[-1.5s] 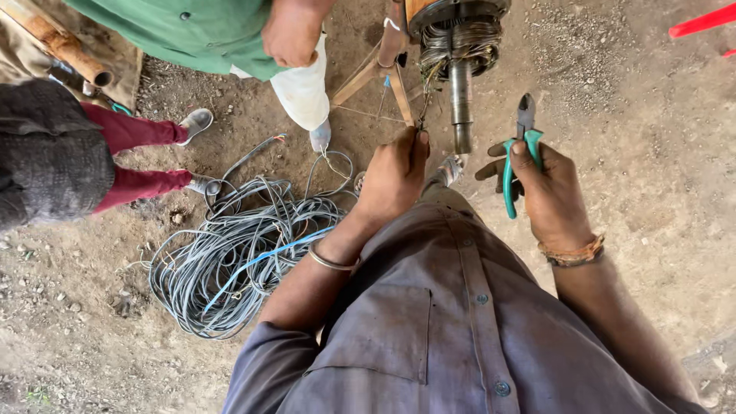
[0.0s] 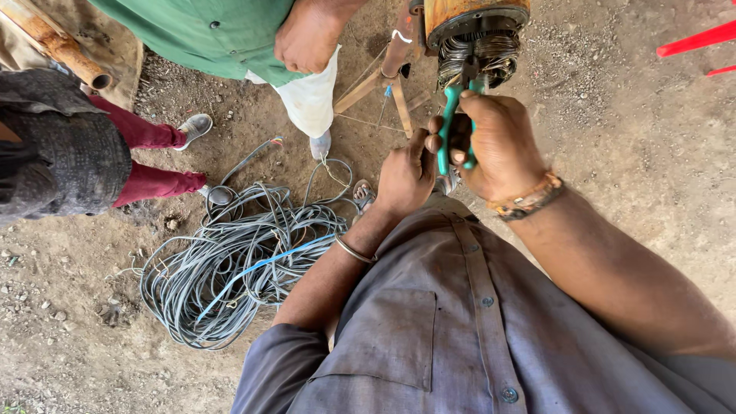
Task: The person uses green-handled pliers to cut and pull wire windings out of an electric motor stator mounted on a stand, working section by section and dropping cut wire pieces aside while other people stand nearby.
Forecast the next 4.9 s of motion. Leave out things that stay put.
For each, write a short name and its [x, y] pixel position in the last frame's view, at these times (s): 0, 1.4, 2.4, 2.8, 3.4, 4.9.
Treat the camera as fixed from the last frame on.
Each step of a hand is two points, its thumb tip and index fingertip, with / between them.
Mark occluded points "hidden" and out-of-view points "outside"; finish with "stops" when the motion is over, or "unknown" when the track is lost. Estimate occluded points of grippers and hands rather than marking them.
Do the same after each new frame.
green-handled pliers: [465, 92] [514, 42] [508, 62] [507, 66] [505, 73] [534, 162]
black taped lead wire bundle: [428, 138] [425, 135] [423, 138] [417, 144] [419, 138] [431, 157]
left hand: [434, 149]/[430, 143] [429, 145]/[424, 149] [432, 143]/[429, 146] [425, 147]/[422, 150] [424, 141]/[424, 146] [443, 169]/[441, 170]
right hand: [465, 89]/[445, 101] [529, 45]/[568, 14] [518, 76]/[534, 61] [505, 94]/[547, 98] [497, 98]/[534, 83] [538, 168]/[535, 148]

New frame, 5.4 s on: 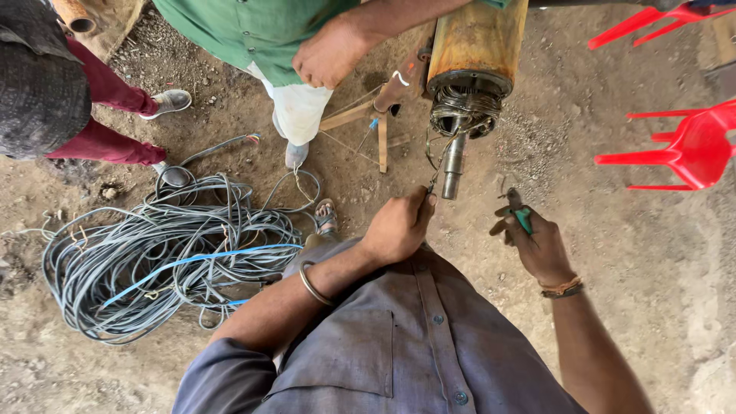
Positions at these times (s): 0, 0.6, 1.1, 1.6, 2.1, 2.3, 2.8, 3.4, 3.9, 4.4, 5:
green-handled pliers: [520, 213] [499, 250] [527, 251] [530, 245] [535, 219] [524, 218] [501, 222] [492, 226] [484, 213] [523, 181] [547, 210]
black taped lead wire bundle: [428, 193] [427, 193] [360, 182] [360, 134] [379, 175] stops
left hand: [434, 199]/[423, 206] [444, 155]/[453, 177] [472, 142]/[461, 143] [471, 119]/[482, 108] [513, 165]/[506, 140] [499, 152]/[479, 126] [522, 156]/[523, 110] [518, 123]/[509, 123] [520, 143]/[508, 150] [532, 131]/[523, 134] [511, 197]/[508, 185]
right hand: [508, 217]/[500, 214] [494, 256]/[489, 254] [528, 257]/[522, 250] [534, 250]/[525, 244] [536, 225]/[533, 226] [525, 225]/[520, 225] [504, 228]/[499, 224] [493, 235]/[491, 233] [486, 223]/[486, 219] [524, 191]/[512, 198] [554, 226]/[539, 222]

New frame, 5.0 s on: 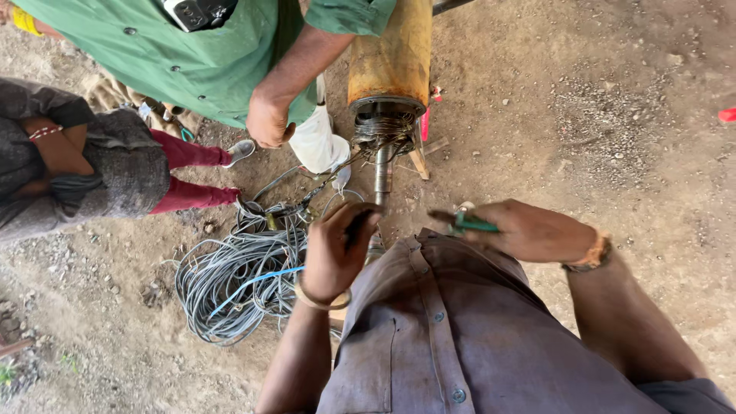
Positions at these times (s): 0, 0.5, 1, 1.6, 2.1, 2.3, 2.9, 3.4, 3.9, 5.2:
green-handled pliers: [465, 222] [431, 175] [435, 167] [433, 172] [502, 228] [499, 230] [505, 222] [478, 203] [469, 197] [389, 230]
thin winding wire strand: hidden hidden hidden hidden hidden hidden hidden [415, 186] [407, 193] [355, 199]
left hand: [376, 221]/[377, 210] [375, 261]/[354, 233] [382, 257]/[367, 235] [400, 260]/[396, 237] [431, 183]/[401, 147] [427, 153]/[408, 148] [421, 156]/[403, 164] [421, 213]/[411, 219] [402, 225]/[400, 222] [360, 180]/[374, 185]
right hand: [467, 239]/[463, 235] [428, 186]/[443, 193] [441, 181]/[454, 184] [416, 181]/[437, 188] [485, 231]/[501, 243] [484, 234]/[497, 242] [499, 227]/[503, 235] [471, 213]/[472, 216] [446, 211]/[449, 210] [388, 244]/[367, 221]

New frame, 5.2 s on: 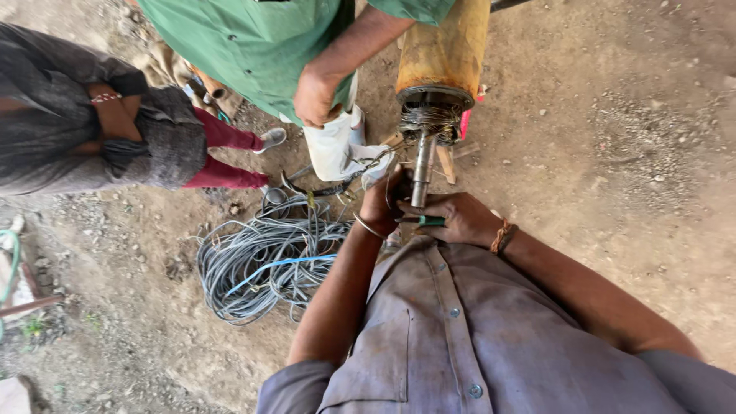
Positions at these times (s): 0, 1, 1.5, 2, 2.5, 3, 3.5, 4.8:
green-handled pliers: [423, 220] [494, 214] [477, 212] [466, 227] [503, 223] [453, 176] [436, 166] [448, 159]
thin winding wire strand: [390, 187] [400, 183] [382, 183] [381, 171] [378, 165] [396, 184] [398, 191] [417, 188]
left hand: [398, 169]/[411, 175] [388, 197]/[384, 181] [380, 205]/[390, 210] [382, 175]/[395, 190] [367, 184]/[374, 208] [374, 186]/[383, 211] [377, 195]/[383, 217] [412, 224]/[417, 200]
right hand: [421, 233]/[403, 208] [478, 221]/[476, 201] [467, 222]/[467, 203] [455, 236]/[458, 218] [491, 230]/[495, 220] [440, 166]/[436, 151] [428, 147]/[424, 147] [429, 152]/[430, 156]

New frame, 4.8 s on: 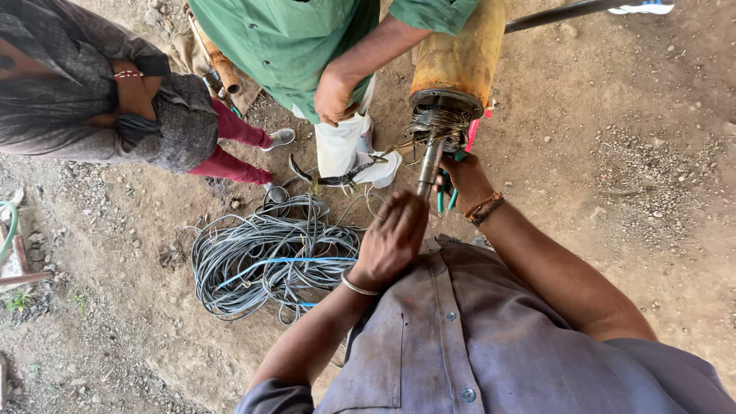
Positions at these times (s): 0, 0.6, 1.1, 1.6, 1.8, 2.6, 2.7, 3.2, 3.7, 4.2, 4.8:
green-handled pliers: [453, 163] [453, 166] [456, 162] [470, 169] [501, 201] [519, 220] [519, 220] [525, 228] [521, 217] [490, 199] [448, 192]
thin winding wire strand: [421, 184] [397, 181] [401, 172] [407, 171] [398, 159] [406, 165] [407, 165] [423, 161] [419, 184] [399, 176] [407, 178]
left hand: [413, 219]/[419, 195] [402, 203]/[390, 204] [399, 187]/[404, 205] [403, 188]/[400, 188] [391, 180]/[389, 159] [400, 165]/[402, 163] [414, 171]/[408, 169] [446, 175]/[424, 180] [415, 198]/[413, 193] [401, 184]/[403, 184] [404, 188]/[406, 190]
right hand: [435, 155]/[435, 158] [436, 155]/[439, 162] [437, 156]/[441, 160] [447, 172]/[455, 177] [478, 204]/[483, 208] [496, 216]/[498, 223] [497, 216]/[498, 224] [504, 222]/[503, 228] [511, 225]/[507, 223] [475, 207]/[469, 192] [443, 200]/[453, 197]

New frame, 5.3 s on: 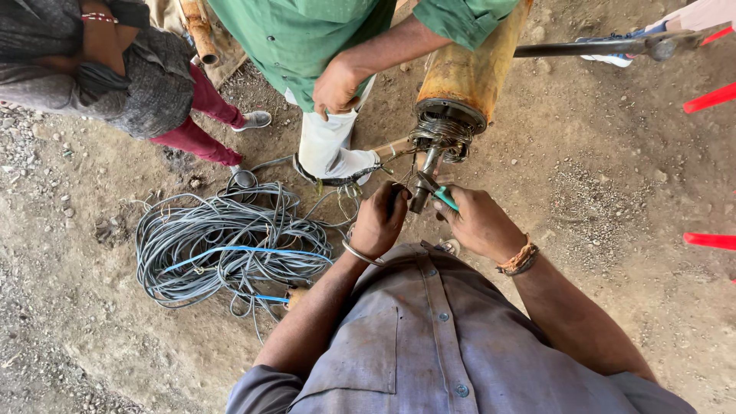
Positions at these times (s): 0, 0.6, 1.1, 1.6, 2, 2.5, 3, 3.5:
green-handled pliers: [440, 194] [445, 212] [436, 188] [433, 183] [444, 187] [445, 217] [433, 234] [426, 233]
thin winding wire strand: [405, 184] [401, 185] [400, 182] [398, 183] [401, 186] [402, 230] [412, 246] [400, 246]
left hand: [403, 196]/[403, 194] [399, 194]/[398, 197] [398, 189]/[404, 199] [396, 190]/[402, 200] [400, 196]/[405, 204] [402, 241]/[399, 255] [418, 283]/[416, 279] [411, 283]/[408, 281]
right hand: [435, 204]/[445, 201] [442, 223]/[446, 221] [453, 202]/[459, 199] [443, 197]/[449, 192] [434, 201]/[450, 211] [438, 226]/[449, 227] [440, 245]/[440, 241] [424, 247]/[429, 237]

